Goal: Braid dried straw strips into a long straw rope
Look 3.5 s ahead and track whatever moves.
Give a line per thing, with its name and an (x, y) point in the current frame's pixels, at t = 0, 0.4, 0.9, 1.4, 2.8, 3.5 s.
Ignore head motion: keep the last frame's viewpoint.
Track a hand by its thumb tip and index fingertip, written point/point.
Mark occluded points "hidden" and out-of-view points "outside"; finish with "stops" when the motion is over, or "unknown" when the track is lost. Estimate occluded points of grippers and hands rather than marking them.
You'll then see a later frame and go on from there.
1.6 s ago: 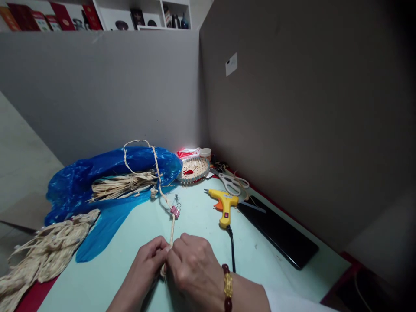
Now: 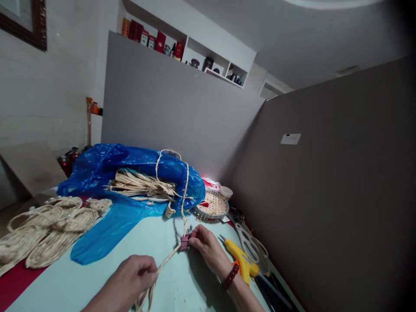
braided straw rope: (183, 204) (181, 207) (181, 208) (179, 207) (193, 199) (192, 198)
pink binder clip: (185, 243) (184, 239) (184, 238) (184, 240) (179, 236) (178, 239)
left hand: (159, 273)/(150, 284) (159, 271)/(151, 283) (159, 272)/(150, 284) (153, 280)/(152, 286) (183, 231)/(180, 227) (181, 237)/(177, 235)
right hand: (190, 239)/(193, 241) (187, 235)/(188, 232) (189, 230)/(191, 232) (184, 228)/(188, 242) (186, 224)/(183, 225) (184, 226)/(184, 233)

